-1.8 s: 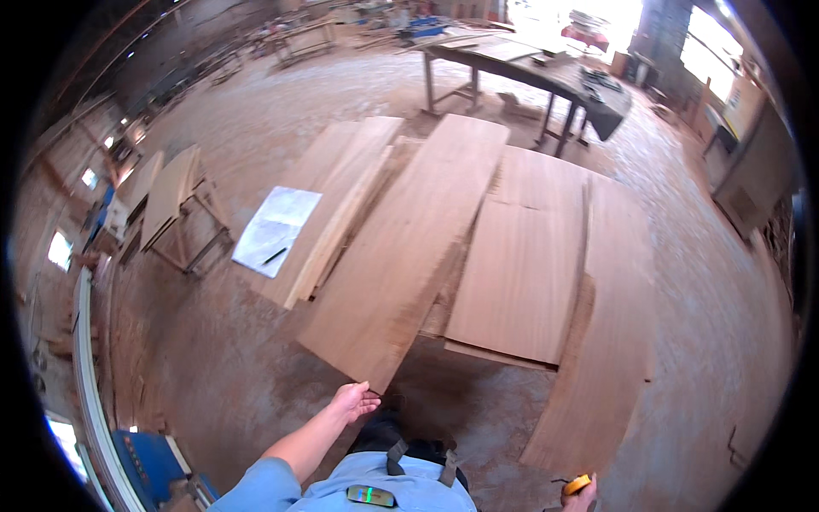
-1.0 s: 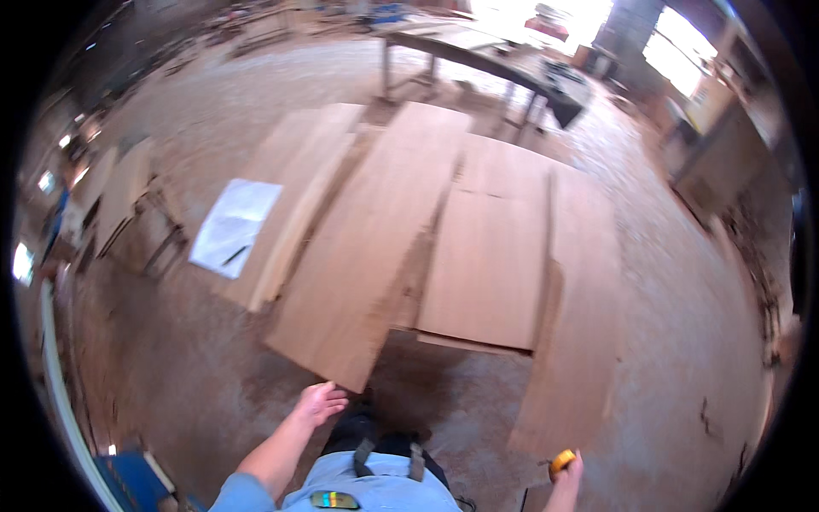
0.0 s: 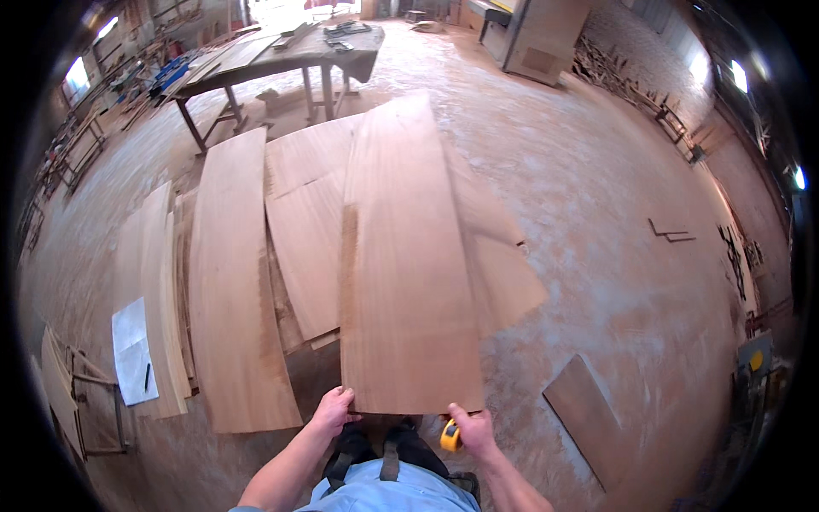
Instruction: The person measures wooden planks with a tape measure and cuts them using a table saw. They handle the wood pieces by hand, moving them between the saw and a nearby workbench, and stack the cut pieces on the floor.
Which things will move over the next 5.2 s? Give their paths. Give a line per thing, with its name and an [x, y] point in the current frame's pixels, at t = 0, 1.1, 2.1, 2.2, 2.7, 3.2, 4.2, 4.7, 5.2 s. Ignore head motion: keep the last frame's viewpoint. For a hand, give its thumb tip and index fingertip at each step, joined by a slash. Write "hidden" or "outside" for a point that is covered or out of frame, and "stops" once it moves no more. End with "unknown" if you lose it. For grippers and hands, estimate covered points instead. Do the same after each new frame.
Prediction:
yellow tape measure: [450, 435] hidden [396, 443] [390, 441] [345, 424] [536, 417] [508, 312] [535, 351] [546, 323]
wooden plank with large dark stain: [407, 262] [328, 253] [318, 266] [319, 267] [311, 265] stops
left hand: [352, 389]/[359, 389] [286, 386]/[303, 369] [272, 400]/[273, 406] [268, 401]/[258, 402] [334, 418]/[338, 407] [165, 273]/[164, 271] [339, 397]/[335, 395] [356, 392]/[353, 389] [444, 352]/[435, 354]
right hand: [453, 405]/[448, 404] [312, 440]/[334, 427] [393, 432]/[390, 416] [387, 429]/[382, 413] [340, 444]/[344, 396] [508, 424]/[510, 431] [500, 291]/[497, 299] [529, 328]/[527, 337] [548, 297]/[544, 303]

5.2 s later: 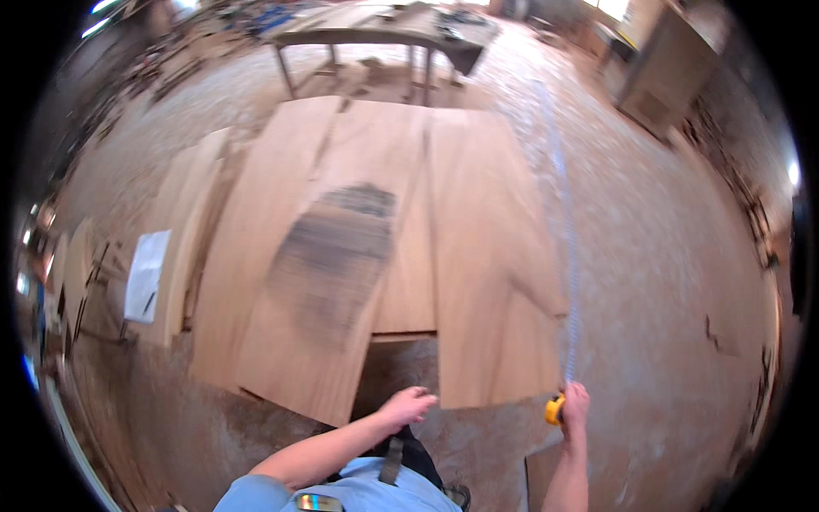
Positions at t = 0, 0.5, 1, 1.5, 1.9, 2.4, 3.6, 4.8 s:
yellow tape measure: [554, 410] [561, 374] hidden hidden hidden hidden [101, 315] [111, 257]
wooden plank with brown V-shaped grain: [493, 256] [486, 257] [437, 303] [420, 298] [319, 324] [187, 281] [80, 291] [90, 257]
left hand: [434, 398]/[427, 392] [453, 393]/[452, 393] [385, 398]/[384, 391] [361, 439]/[361, 427] [287, 467]/[288, 454] [198, 440]/[207, 425] [108, 377]/[114, 370] [72, 335]/[70, 338]
right hand: [569, 384]/[563, 387] [564, 345]/[559, 352] [523, 401]/[516, 409] [505, 391]/[496, 393] [384, 379]/[377, 382] [277, 362]/[274, 366] [97, 293]/[96, 298] [110, 243]/[110, 248]

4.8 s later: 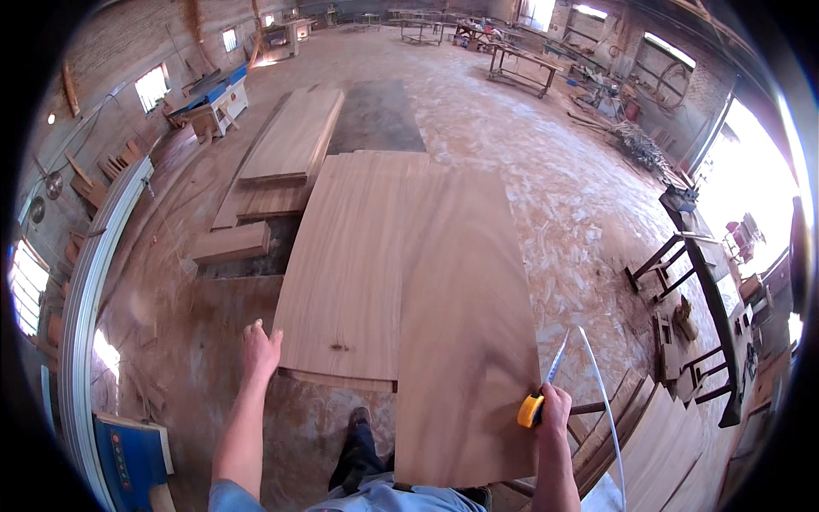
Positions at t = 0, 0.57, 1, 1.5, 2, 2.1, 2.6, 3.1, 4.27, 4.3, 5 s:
yellow tape measure: [530, 410] [522, 394] [476, 364] [414, 345] [465, 441] [454, 471] outside outside outside outside hidden
wooden plank with brown V-shaped grain: [467, 320] [459, 298] [421, 274] [390, 262] [383, 361] [383, 361] [383, 361] [383, 361] hidden hidden hidden
wooden plank with small dark knot: [346, 262] [342, 259] [293, 254] [301, 236] [367, 239] [370, 240] [378, 254] [378, 254] hidden hidden hidden
left hand: [273, 330]/[259, 320] [262, 310]/[267, 319] [211, 324]/[215, 330] [219, 307]/[225, 311] [287, 283]/[293, 289] [289, 283]/[294, 289] [275, 296]/[273, 292] [435, 447]/[440, 445] outside outside outside
right hand: [544, 386]/[538, 394] [535, 373]/[530, 380] [493, 344]/[485, 351] [433, 318]/[426, 325] [476, 411]/[465, 419] [460, 447]/[453, 452] [430, 502]/[422, 504] outside outside outside unknown

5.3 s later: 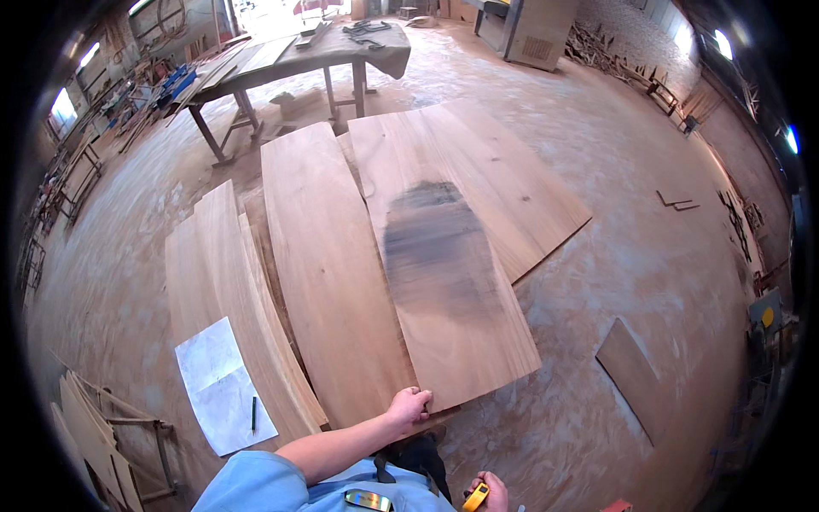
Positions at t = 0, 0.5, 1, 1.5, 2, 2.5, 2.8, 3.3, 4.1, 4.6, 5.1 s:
yellow tape measure: [475, 498] [469, 454] [473, 456] [500, 468] outside outside outside outside outside outside hidden
wooden plank with large dark stain: [438, 253] [444, 253] [465, 276] [477, 297] [502, 344] [513, 391] [525, 405] [513, 495] outside outside outside
left hand: [431, 394]/[430, 395] [426, 392]/[427, 392] [448, 420]/[448, 421] [462, 426]/[465, 431] [408, 312]/[421, 319] [407, 317]/[420, 321] [422, 334]/[437, 333] [425, 382]/[445, 384] [475, 475]/[498, 482] outside outside
right hand: [486, 473]/[480, 474] [473, 424]/[467, 425] [479, 425]/[470, 431] [513, 434]/[498, 441] [553, 503]/[542, 511] outside outside outside outside unknown

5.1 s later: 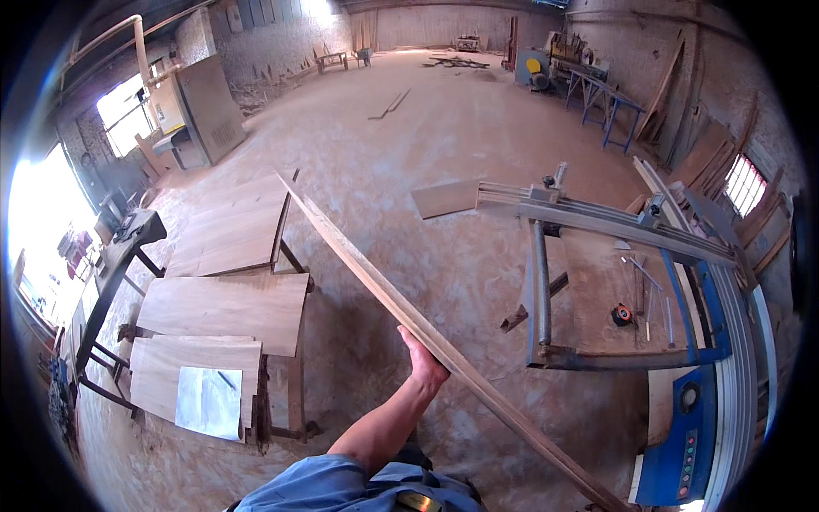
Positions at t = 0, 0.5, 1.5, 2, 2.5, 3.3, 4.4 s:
yellow tape measure: hidden hidden [582, 507] [637, 437] [672, 377] [687, 374] [674, 402]
wooden plank with large dark stain: [442, 348] [553, 322] [633, 328] [599, 277] [626, 315] [658, 368] [660, 328]
left hand: [412, 327]/[430, 330] [457, 328]/[482, 319] [637, 278]/[611, 279] [592, 199]/[565, 187] unknown
right hand: [577, 492]/[578, 486] [557, 494]/[554, 489] [601, 494]/[594, 495] [647, 421]/[642, 421] [679, 363]/[667, 366] [688, 367]/[680, 366] [679, 384]/[668, 383]

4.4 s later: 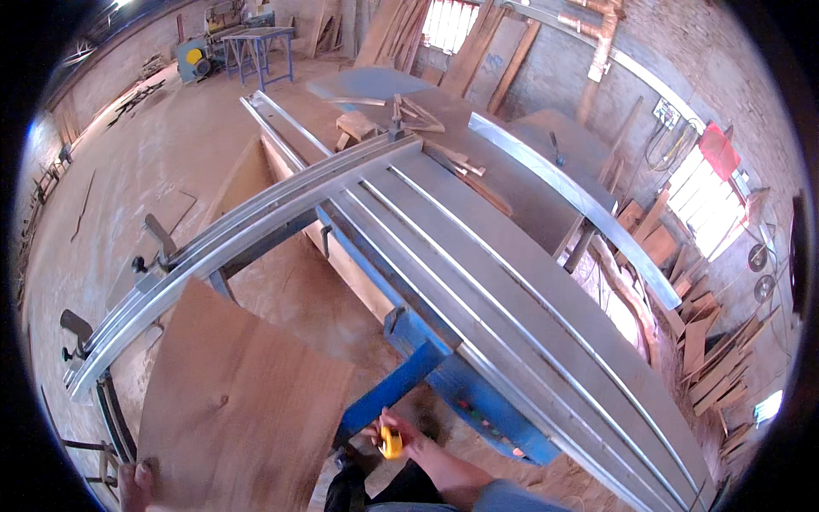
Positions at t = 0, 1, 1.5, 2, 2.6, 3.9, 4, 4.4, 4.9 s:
yellow tape measure: [390, 442] [589, 364] [583, 360] [583, 360] [583, 360] hidden hidden hidden hidden
wooden plank with large dark stain: [230, 429] [366, 298] [333, 310] [333, 310] [342, 279] [317, 287] [319, 293] [328, 297] [327, 282]
left hand: [151, 468]/[152, 478] [364, 229]/[336, 247] [342, 366]/[354, 378] [307, 386]/[313, 381] [310, 351]/[317, 346] [341, 346]/[351, 344] [360, 343]/[369, 344] [306, 223]/[292, 212] [292, 220]/[278, 216]
right hand: [385, 410]/[369, 412] [543, 339]/[553, 325] [430, 345]/[429, 306] [431, 333]/[428, 296] unknown

